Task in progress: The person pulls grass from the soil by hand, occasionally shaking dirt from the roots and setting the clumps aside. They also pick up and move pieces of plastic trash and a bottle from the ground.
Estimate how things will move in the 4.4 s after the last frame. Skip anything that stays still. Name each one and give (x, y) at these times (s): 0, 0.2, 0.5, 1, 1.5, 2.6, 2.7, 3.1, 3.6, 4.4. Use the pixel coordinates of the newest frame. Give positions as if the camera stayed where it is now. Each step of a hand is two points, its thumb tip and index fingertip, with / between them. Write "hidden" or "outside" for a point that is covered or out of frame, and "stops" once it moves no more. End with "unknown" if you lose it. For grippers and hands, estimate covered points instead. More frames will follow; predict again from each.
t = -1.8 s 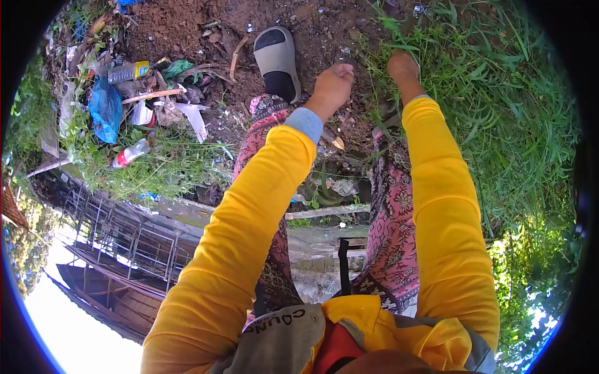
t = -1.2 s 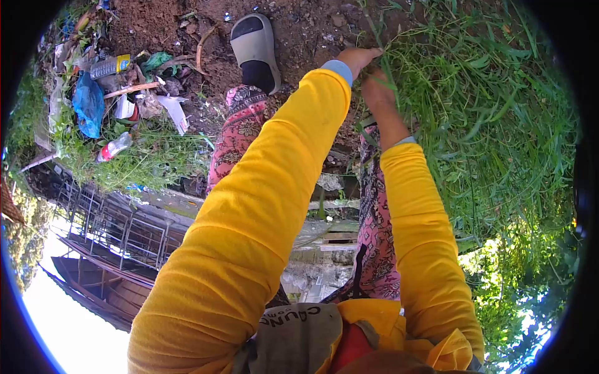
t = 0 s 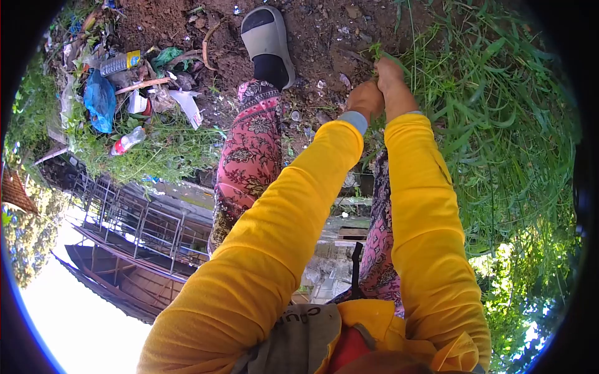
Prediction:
leafy green weed clump: (388, 67) (392, 67) (412, 105) (438, 69) (425, 77) (435, 109) (445, 107) (398, 90) (436, 70) (454, 73)
left hand: (382, 96)/(376, 89) (377, 94)/(374, 85) (393, 133)/(393, 121) (357, 139)/(348, 114) (391, 145)/(386, 122) (401, 149)/(397, 127) (404, 147)/(401, 124) (395, 140)/(394, 116) (393, 125)/(390, 101) (403, 123)/(398, 96)
right hand: (378, 51)/(375, 57) (382, 53)/(378, 58) (421, 88)/(411, 95) (414, 55)/(416, 48) (427, 57)/(440, 52) (442, 84)/(453, 83) (455, 82)/(466, 86) (395, 66)/(400, 71) (447, 47)/(453, 34) (469, 51)/(472, 51)

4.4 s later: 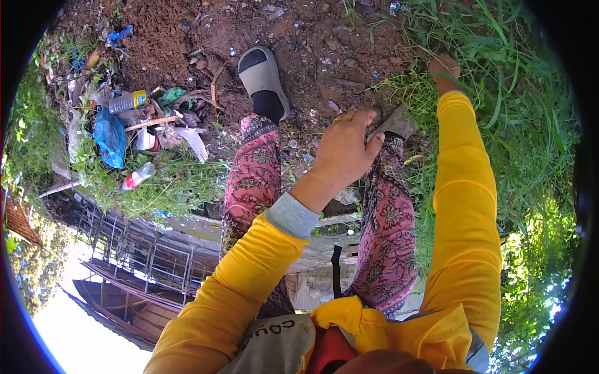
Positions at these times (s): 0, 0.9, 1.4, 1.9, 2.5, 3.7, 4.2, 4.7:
leafy green weed clump: (426, 82) (423, 85) (410, 73) (383, 83) (411, 90) (416, 95) (413, 95) (419, 103)
left hand: (379, 136)/(372, 115) (380, 150)/(375, 131) (379, 151)/(374, 133) (369, 142)/(363, 124) (369, 143)/(362, 122) (371, 143)/(364, 120) (368, 146)/(362, 124) (374, 144)/(368, 122)
right hand: (438, 58)/(441, 57) (435, 64)/(437, 65) (421, 69)/(429, 70) (384, 95)/(394, 87) (416, 84)/(442, 73) (435, 91)/(438, 91) (431, 90)/(434, 89) (433, 95)/(436, 93)

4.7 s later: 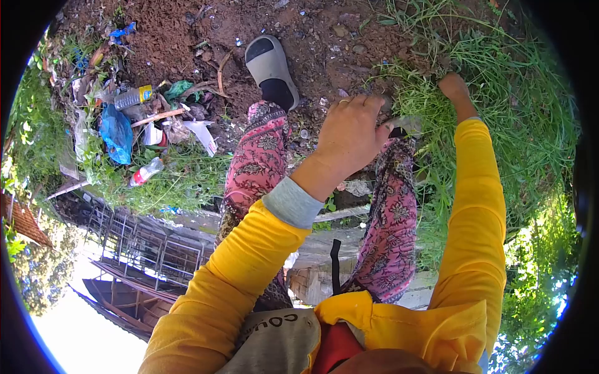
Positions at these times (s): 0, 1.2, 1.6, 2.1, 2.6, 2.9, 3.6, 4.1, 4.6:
leafy green weed clump: (429, 89) (401, 54) (402, 47) (415, 104) hidden hidden hidden hidden hidden
left hand: (387, 125)/(379, 102) (374, 104)/(366, 82) (372, 104)/(363, 82) (351, 56)/(334, 38) (353, 99)/(338, 69) (370, 134)/(363, 105) (379, 148)/(382, 122) (383, 146)/(387, 122) (392, 144)/(395, 117)
right hand: (443, 81)/(446, 79) (411, 55)/(417, 56) (416, 48)/(421, 51) (430, 110)/(437, 101) unknown

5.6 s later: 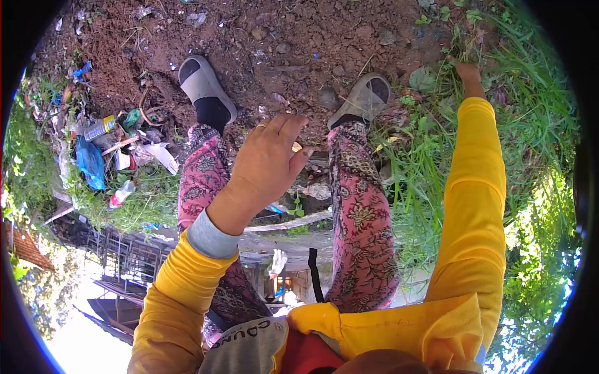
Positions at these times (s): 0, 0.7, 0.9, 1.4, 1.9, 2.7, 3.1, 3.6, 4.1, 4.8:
long grass bunch with pale roots: (464, 54) (476, 70) (497, 79) (448, 56) (468, 72) (433, 97) (430, 99) (455, 101) (456, 99) (465, 86)
left hand: (301, 150)/(303, 122) (317, 155)/(318, 131) (313, 153)/(314, 131) (300, 150)/(303, 123) (318, 149)/(319, 127) (295, 159)/(300, 134) (311, 158)/(315, 134) (318, 149)/(318, 127) (322, 146)/(328, 123) (320, 134)/(323, 111)
right hand: (456, 56)/(470, 65) (467, 65)/(470, 75) (501, 69)/(491, 77) (446, 44)/(453, 54) (468, 58)/(468, 69) (420, 102)/(434, 108) (425, 109)/(425, 107) (445, 105)/(449, 111) (444, 106)/(453, 105) (455, 93)/(458, 95)

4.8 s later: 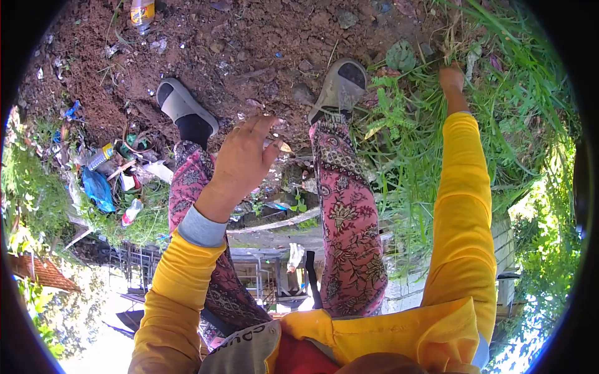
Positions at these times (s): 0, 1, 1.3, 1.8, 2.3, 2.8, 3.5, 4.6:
long grass bunch with pale roots: (449, 56) (472, 60) (463, 74) (467, 82) (461, 66) (459, 56) (441, 76) (412, 90)
left hand: (274, 143)/(273, 118) (299, 171)/(297, 151) (299, 163)/(298, 142) (298, 162)/(299, 143) (288, 162)/(290, 139) (275, 172)/(276, 147) (262, 184)/(264, 163) (361, 83)/(359, 76)
right hand: (442, 65)/(446, 67) (462, 73)/(469, 75) (457, 81)/(459, 83) (455, 88)/(455, 84) (446, 73)/(449, 74) (443, 60)/(452, 68) (419, 76)/(433, 80) (396, 92)/(405, 97)

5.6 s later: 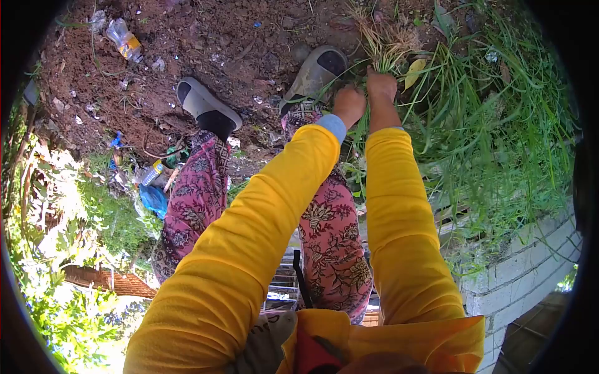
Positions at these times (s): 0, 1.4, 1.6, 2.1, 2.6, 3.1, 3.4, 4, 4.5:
long grass bunch with pale roots: (384, 58) (469, 65) (469, 59) (465, 63) (468, 63) (466, 62) (458, 61) (457, 64) (462, 63)
broad-bladed green grass tuft: (348, 93) (424, 75) (418, 67) (426, 74) (430, 77) (439, 84) (432, 84) (433, 85) (435, 80)
left hand: (361, 88)/(358, 86) (418, 114)/(409, 106) (418, 110)/(409, 102) (418, 113)/(408, 105) (413, 108)/(405, 100) (417, 115)/(408, 106) (409, 117)/(400, 107) stops
right hand: (367, 65)/(379, 79) (437, 48)/(427, 50) (436, 47)/(426, 46) (435, 50)/(426, 51) (436, 49)/(428, 52) (438, 50)/(431, 54) (431, 53)/(423, 56) (433, 55)/(424, 58) (438, 54)/(428, 56)

